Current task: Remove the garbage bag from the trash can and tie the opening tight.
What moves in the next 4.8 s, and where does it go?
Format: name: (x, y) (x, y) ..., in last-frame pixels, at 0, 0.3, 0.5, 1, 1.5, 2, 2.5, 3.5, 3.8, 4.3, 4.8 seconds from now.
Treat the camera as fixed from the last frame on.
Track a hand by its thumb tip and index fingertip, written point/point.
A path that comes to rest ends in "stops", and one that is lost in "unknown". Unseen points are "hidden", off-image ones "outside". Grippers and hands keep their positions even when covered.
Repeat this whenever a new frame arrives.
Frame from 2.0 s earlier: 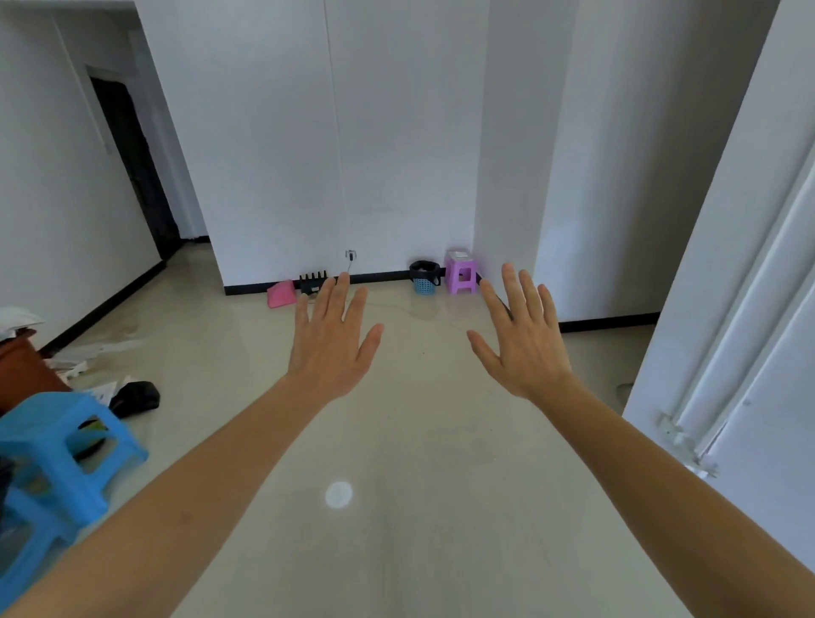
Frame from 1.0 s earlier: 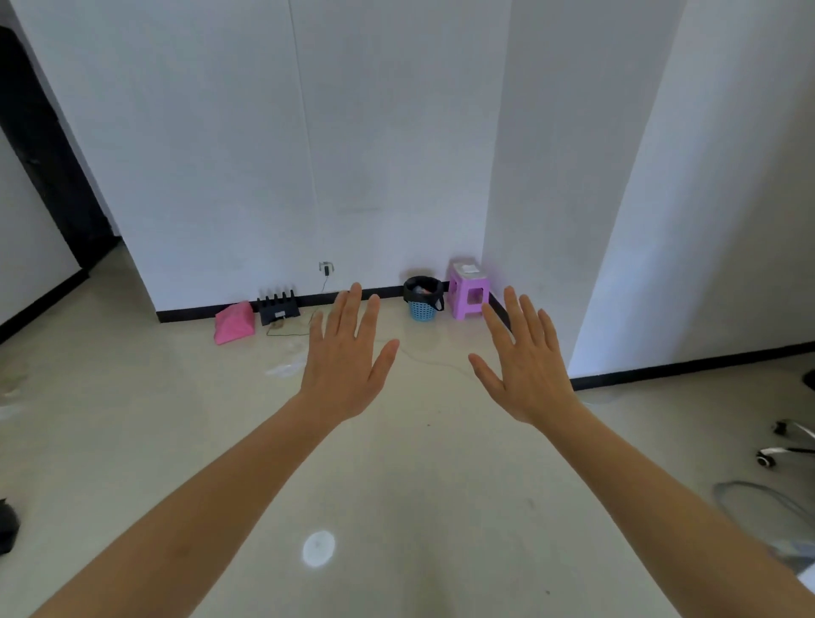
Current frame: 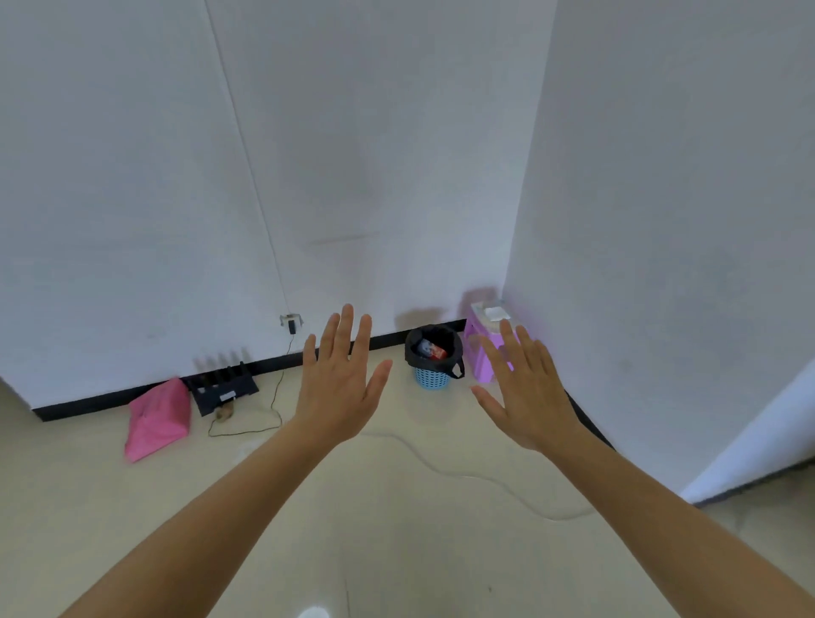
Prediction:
black garbage bag with trash: (433, 349) (433, 349) (433, 349) (433, 349) (433, 349) (432, 349) (438, 337) (433, 334) (435, 331) (437, 333) (436, 338)
left hand: (386, 359)/(364, 317) (418, 287)/(404, 263) (415, 246)/(403, 229) (398, 228)/(392, 223) (418, 280)/(413, 282) (406, 348)/(410, 353) (412, 333)/(417, 335) (415, 302)/(417, 297) (410, 301)/(401, 299) (431, 315)/(425, 309) (420, 305)/(425, 315)
right hand: (477, 385)/(490, 342) (469, 306)/(481, 285) (459, 258)/(471, 246) (442, 243)/(455, 245) (454, 289)/(465, 287) (457, 352)/(459, 368) (466, 337)/(458, 340) (469, 323)/(472, 325) (470, 316)/(475, 320) (449, 325)/(456, 325) (445, 329)/(451, 328)

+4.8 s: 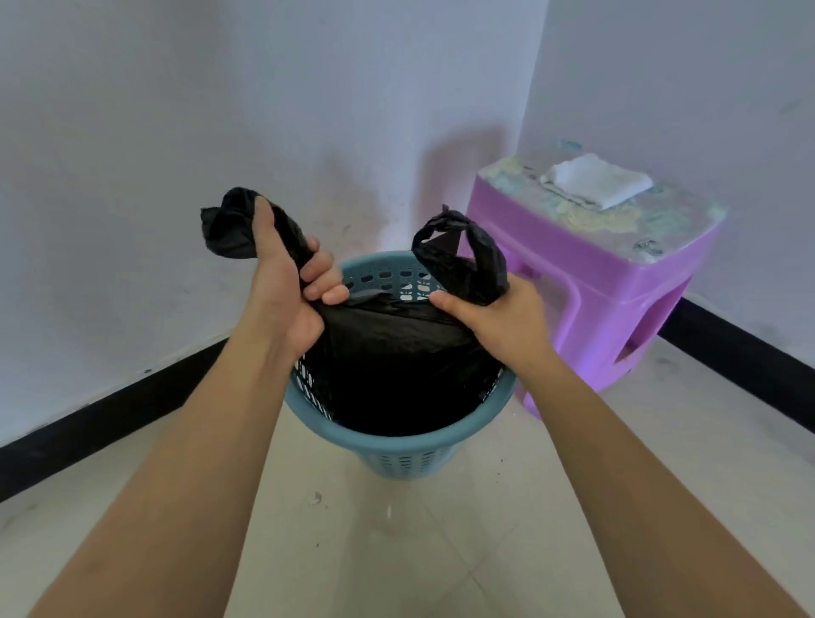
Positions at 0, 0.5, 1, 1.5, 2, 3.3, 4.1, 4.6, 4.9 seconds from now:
black garbage bag with trash: (399, 350) (394, 363) (402, 363) (401, 376) (401, 370) (404, 385) (401, 378) (408, 366) (405, 376)
left hand: (270, 198)/(314, 248) (333, 232)/(336, 227) (335, 249)/(360, 257) (410, 300)/(422, 318) (407, 274)/(391, 316) (379, 319)/(379, 305) (358, 291)/(348, 279) (364, 265)/(380, 271) (318, 299)/(324, 288)
right hand: (433, 294)/(453, 281) (418, 324)/(433, 326) (478, 265)/(465, 302) (410, 337)/(422, 337) (489, 226)/(437, 289) (417, 364)/(382, 343) (421, 350)/(417, 364) (464, 245)/(439, 236) (518, 278)/(517, 273)

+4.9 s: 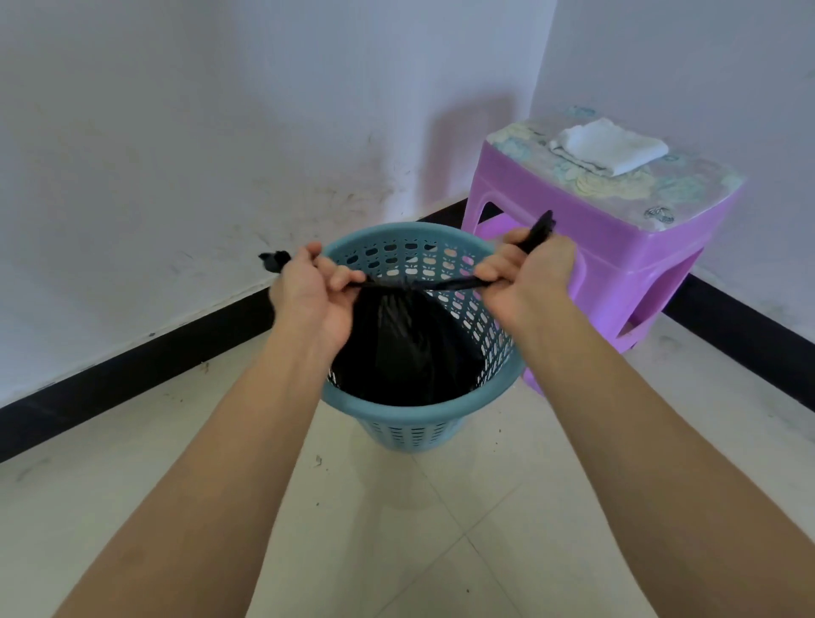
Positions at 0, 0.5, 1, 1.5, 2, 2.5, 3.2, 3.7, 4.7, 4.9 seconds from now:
black garbage bag with trash: (405, 342) (411, 352) (414, 357) (418, 360) (411, 349) (406, 325) (400, 334) (403, 340) (402, 338) (406, 344)
left hand: (318, 262)/(324, 251) (352, 251)/(348, 238) (406, 325)/(351, 309) (410, 318)/(406, 312) (367, 264)/(377, 272) (356, 206)/(372, 214) (374, 285)/(383, 265) (356, 238)/(382, 257) (333, 244)/(352, 252) (344, 260)/(344, 281)
right hand: (522, 245)/(521, 238) (543, 223)/(517, 237) (504, 282)/(514, 289) (481, 273)/(498, 253) (476, 278)/(530, 209) (444, 253)/(456, 288) (414, 264)/(422, 276) (404, 295)/(406, 292) (453, 219)/(448, 223) (474, 246)/(458, 248)

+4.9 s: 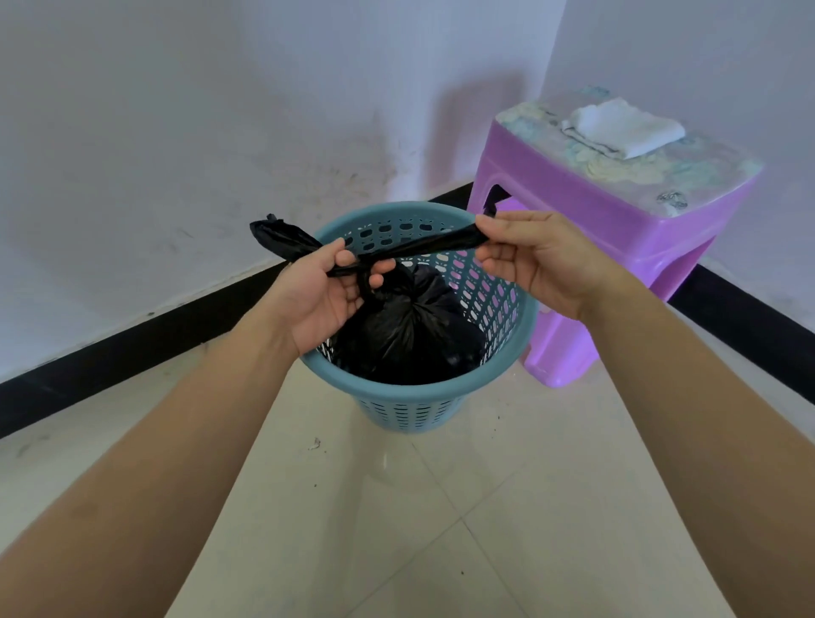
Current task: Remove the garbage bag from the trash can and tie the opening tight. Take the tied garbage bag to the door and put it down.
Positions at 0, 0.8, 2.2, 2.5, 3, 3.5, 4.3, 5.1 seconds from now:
black garbage bag with trash: (407, 326) (404, 337) (402, 319) (404, 323) (405, 314) (395, 98) hidden hidden
left hand: (346, 239)/(345, 261) (384, 297)/(331, 274) (383, 281)/(360, 266) (377, 255)/(375, 251) (329, 248)/(330, 244) (331, 80)/(316, 81) unknown
right hand: (481, 227)/(464, 229) (404, 299)/(388, 284) (428, 237)/(414, 230) (419, 263)/(430, 279) (446, 250)/(459, 261) outside unknown

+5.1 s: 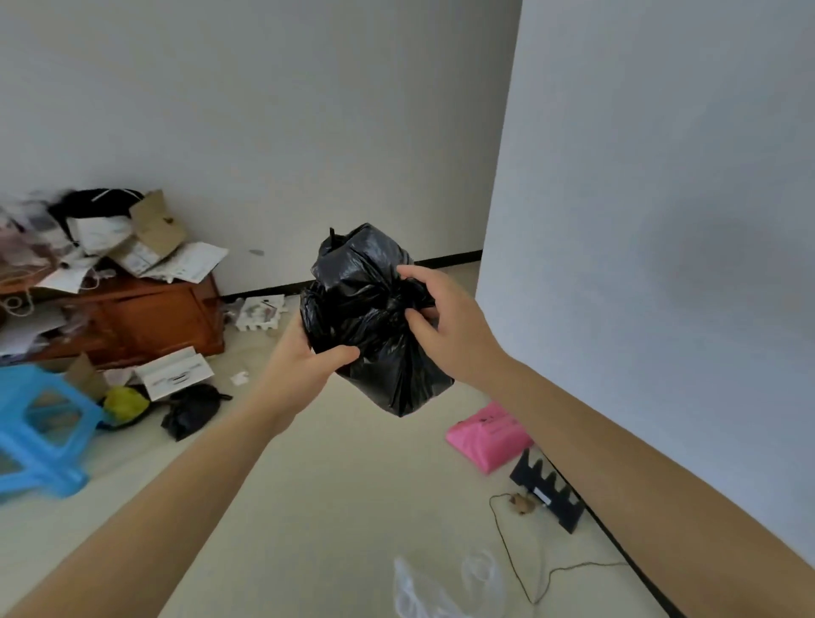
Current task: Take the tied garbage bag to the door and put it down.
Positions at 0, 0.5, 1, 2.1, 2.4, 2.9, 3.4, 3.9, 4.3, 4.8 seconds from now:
black garbage bag with trash: (378, 319) (365, 263) (350, 204) (445, 202) (467, 186) (492, 207) (492, 246) (485, 269) stops
left hand: (361, 351)/(345, 300) (346, 242)/(343, 220) (340, 174)/(312, 137) (431, 162)/(432, 157) (450, 150)/(452, 145) (484, 167)/(485, 165) (494, 209)/(491, 208) (484, 237)/(483, 237) (481, 232)/(480, 232) (480, 185)/(476, 182)
right hand: (414, 311)/(400, 269) (377, 230)/(376, 201) (351, 178)/(351, 151) (441, 157)/(444, 147) (461, 147)/(466, 138) (496, 166)/(500, 160) (503, 209)/(507, 207) (495, 236)/(496, 236) (496, 235)/(499, 234) (494, 188)/(500, 187)

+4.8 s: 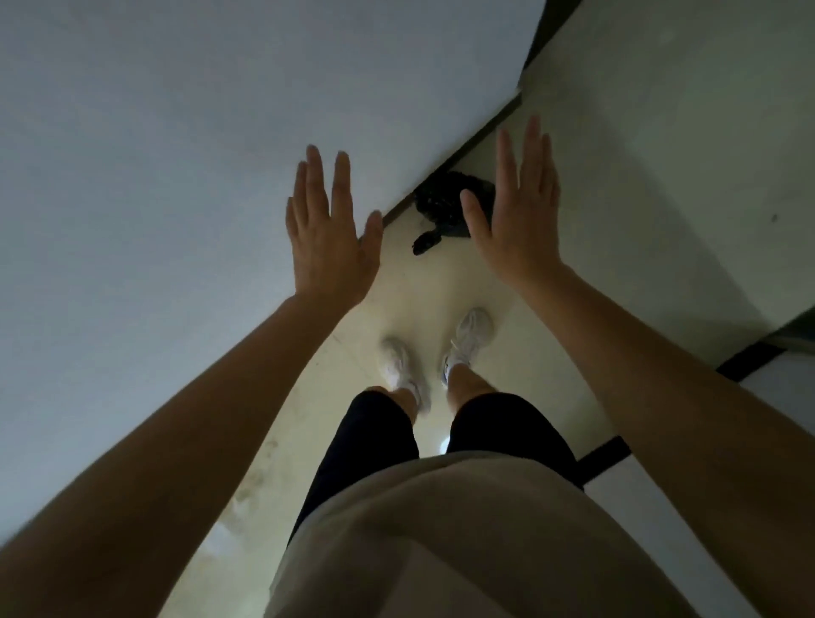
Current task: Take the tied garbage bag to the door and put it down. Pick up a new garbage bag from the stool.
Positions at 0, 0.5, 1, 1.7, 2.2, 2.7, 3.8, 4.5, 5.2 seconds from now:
left hand: (375, 212)/(338, 160) outside unknown
right hand: (466, 187)/(507, 130) outside outside outside outside outside outside outside outside

